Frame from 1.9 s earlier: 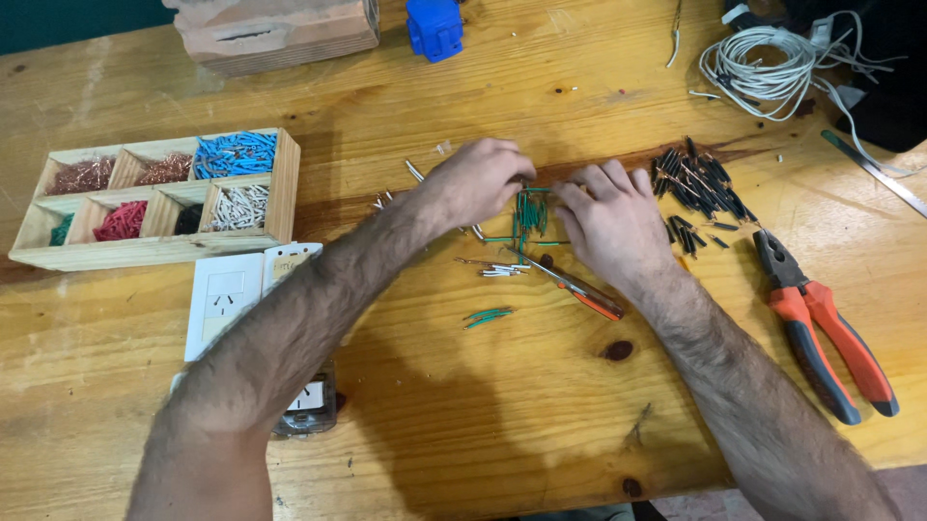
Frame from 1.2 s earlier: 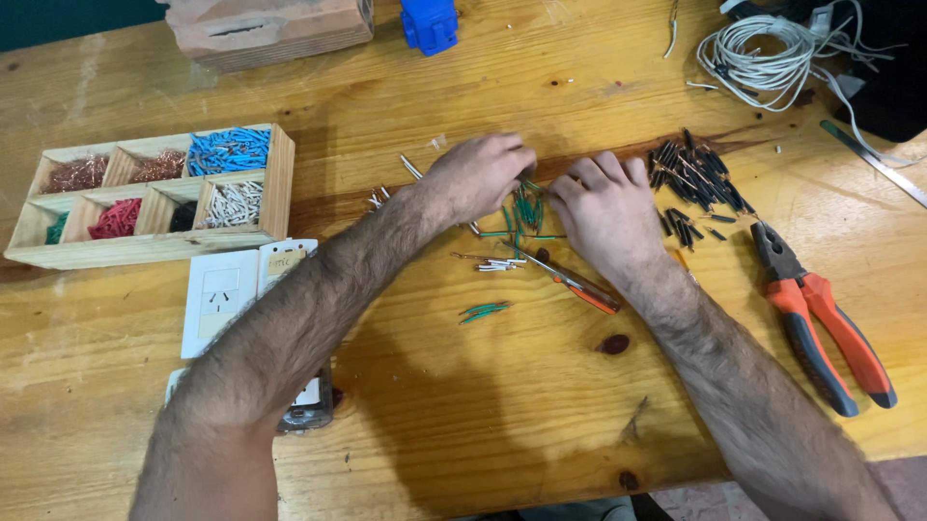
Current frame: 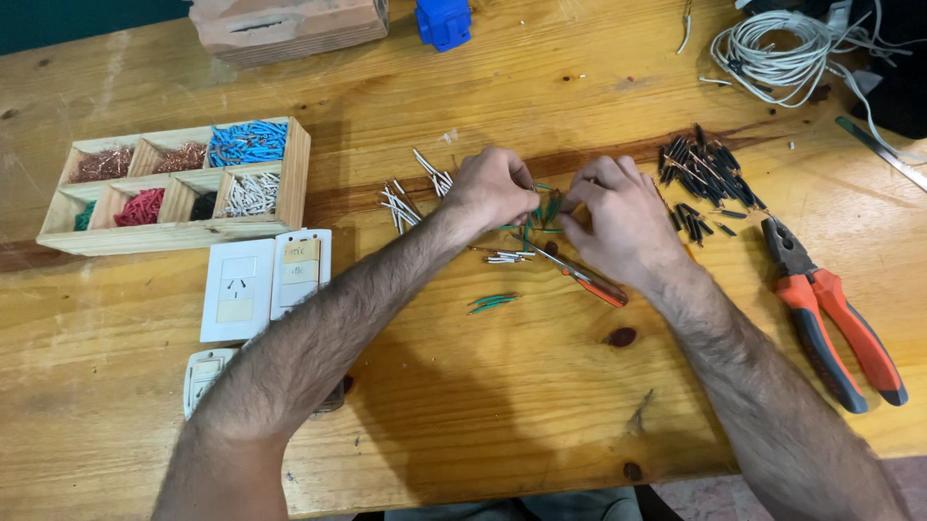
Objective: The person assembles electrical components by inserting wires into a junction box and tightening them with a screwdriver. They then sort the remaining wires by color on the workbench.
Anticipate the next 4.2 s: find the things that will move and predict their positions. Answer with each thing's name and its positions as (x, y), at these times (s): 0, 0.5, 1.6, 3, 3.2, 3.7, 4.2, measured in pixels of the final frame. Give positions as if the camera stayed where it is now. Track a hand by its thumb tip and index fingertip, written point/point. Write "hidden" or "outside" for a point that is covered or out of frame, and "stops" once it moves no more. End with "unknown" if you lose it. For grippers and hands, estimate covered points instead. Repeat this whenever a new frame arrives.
left hand: (533, 205)/(532, 194) (505, 195)/(511, 187) (522, 206)/(517, 200) (533, 186)/(521, 194) (517, 194)/(495, 198) (505, 224)/(496, 209) (512, 206)/(495, 204)
right hand: (564, 223)/(568, 208) (570, 233)/(570, 227) (560, 207)/(568, 197) (562, 218)/(564, 207) (567, 215)/(567, 204) (574, 206)/(577, 196) (565, 213)/(568, 203)

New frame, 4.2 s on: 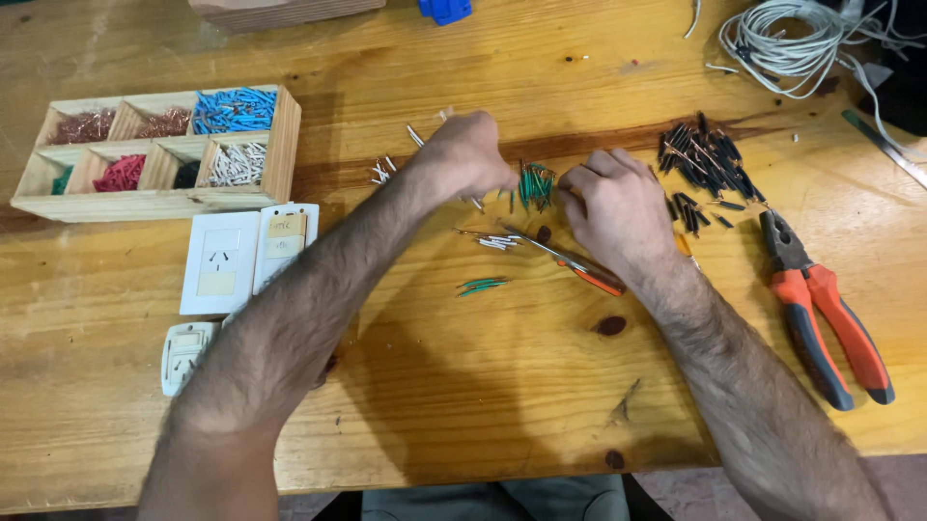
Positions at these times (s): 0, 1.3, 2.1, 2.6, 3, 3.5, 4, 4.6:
left hand: (508, 187)/(491, 184) (516, 177)/(515, 193) (515, 159)/(515, 176) (518, 148)/(516, 155) (541, 154)/(547, 146) (529, 147)/(529, 147) (533, 144)/(533, 156) (510, 178)/(512, 179)
right hand: (563, 197)/(566, 187) (565, 183)/(565, 166) (557, 175)/(562, 161) (567, 164)/(586, 153) (563, 172)/(571, 166) (551, 172)/(563, 153) (545, 181)/(552, 174) (541, 195)/(555, 187)

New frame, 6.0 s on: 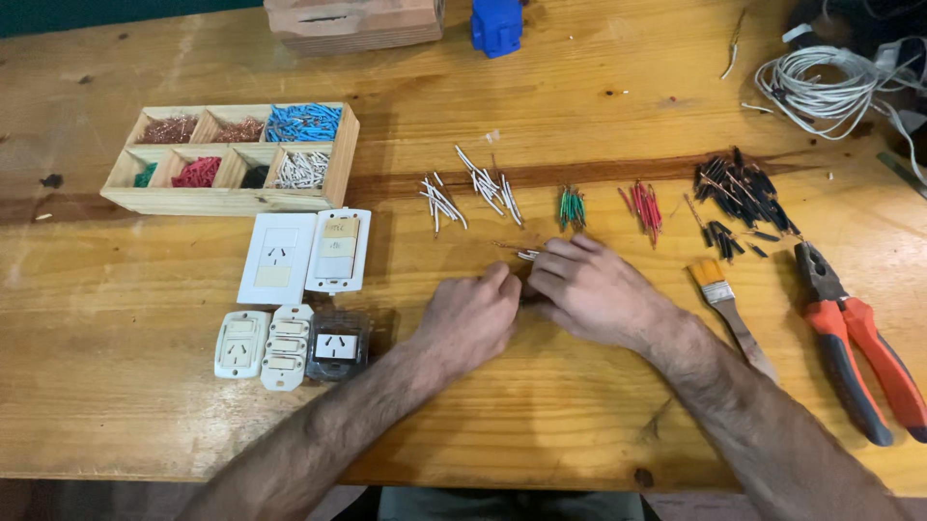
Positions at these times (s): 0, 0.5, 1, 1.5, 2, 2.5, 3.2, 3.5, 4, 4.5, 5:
small bunch of green wire pieces: hidden (525, 294) (520, 273) (525, 256) (525, 259) (543, 230) (579, 191) (574, 189) hidden hidden hidden
left hand: (507, 316)/(504, 299) (502, 300)/(497, 301) (506, 276)/(512, 274) (502, 261)/(512, 264) (512, 272)/(521, 268) (536, 232)/(544, 228) (571, 186)/(581, 173) (573, 182)/(577, 159) (566, 185)/(573, 166) (555, 199)/(566, 187) (550, 192)/(561, 184)
right hand: (537, 309)/(540, 289) (539, 299)/(541, 288) (534, 275)/(532, 274) (540, 264)/(531, 257) (534, 261)/(529, 253) (546, 243)/(546, 229) (586, 207)/(589, 188) (576, 198)/(575, 191) (569, 214)/(568, 204) (581, 208)/(583, 201) (588, 210)/(578, 198)

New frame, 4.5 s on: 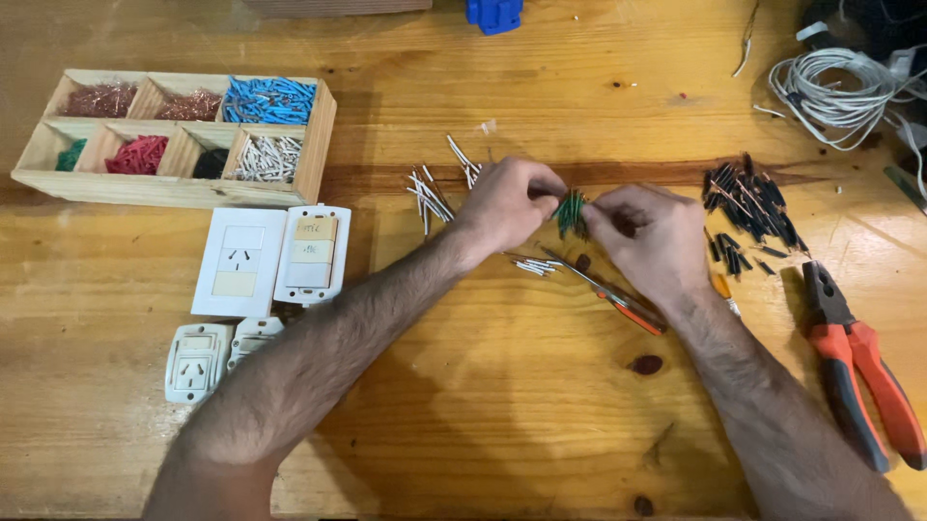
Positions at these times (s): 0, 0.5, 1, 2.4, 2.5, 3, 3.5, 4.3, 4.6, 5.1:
small bunch of short white wire pieces: (536, 265) (536, 265) (536, 265) (510, 288) (492, 282) (475, 268) stops
bunch of long white wire pieces: (466, 165) (466, 165) (466, 165) (466, 165) (466, 165) (466, 165) (459, 172) (431, 192) (429, 191) (440, 192)
orange-handled screwdriver: (610, 297) (610, 297) (610, 297) (599, 290) (608, 300) (614, 326) stops
left hand: (557, 201)/(569, 188) (553, 194)/(564, 185) (563, 201)/(572, 189) (499, 302)/(491, 301) (486, 300)/(474, 303) (449, 235)/(428, 229) (434, 204)/(423, 171) (436, 213)/(442, 196) (458, 247)/(433, 201) (459, 233)/(436, 208)
right hand: (588, 215)/(591, 208) (593, 216)/(584, 203) (596, 215)/(584, 201) (580, 288)/(575, 256) (582, 284)/(574, 251) (559, 261)/(559, 235) (484, 206)/(485, 175) (480, 185)/(473, 163) (439, 127)/(442, 118) (442, 146)/(441, 140)

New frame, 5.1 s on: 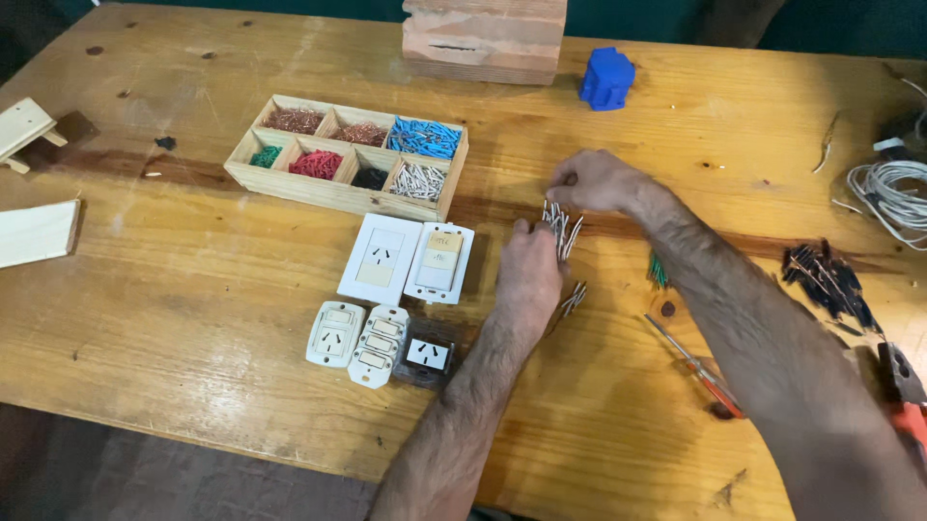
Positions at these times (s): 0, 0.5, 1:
left hand: (563, 267)/(545, 244) (554, 260)/(539, 241) (555, 248)/(561, 248)
right hand: (552, 195)/(549, 190) (586, 212)/(594, 221) (564, 230)/(568, 223)

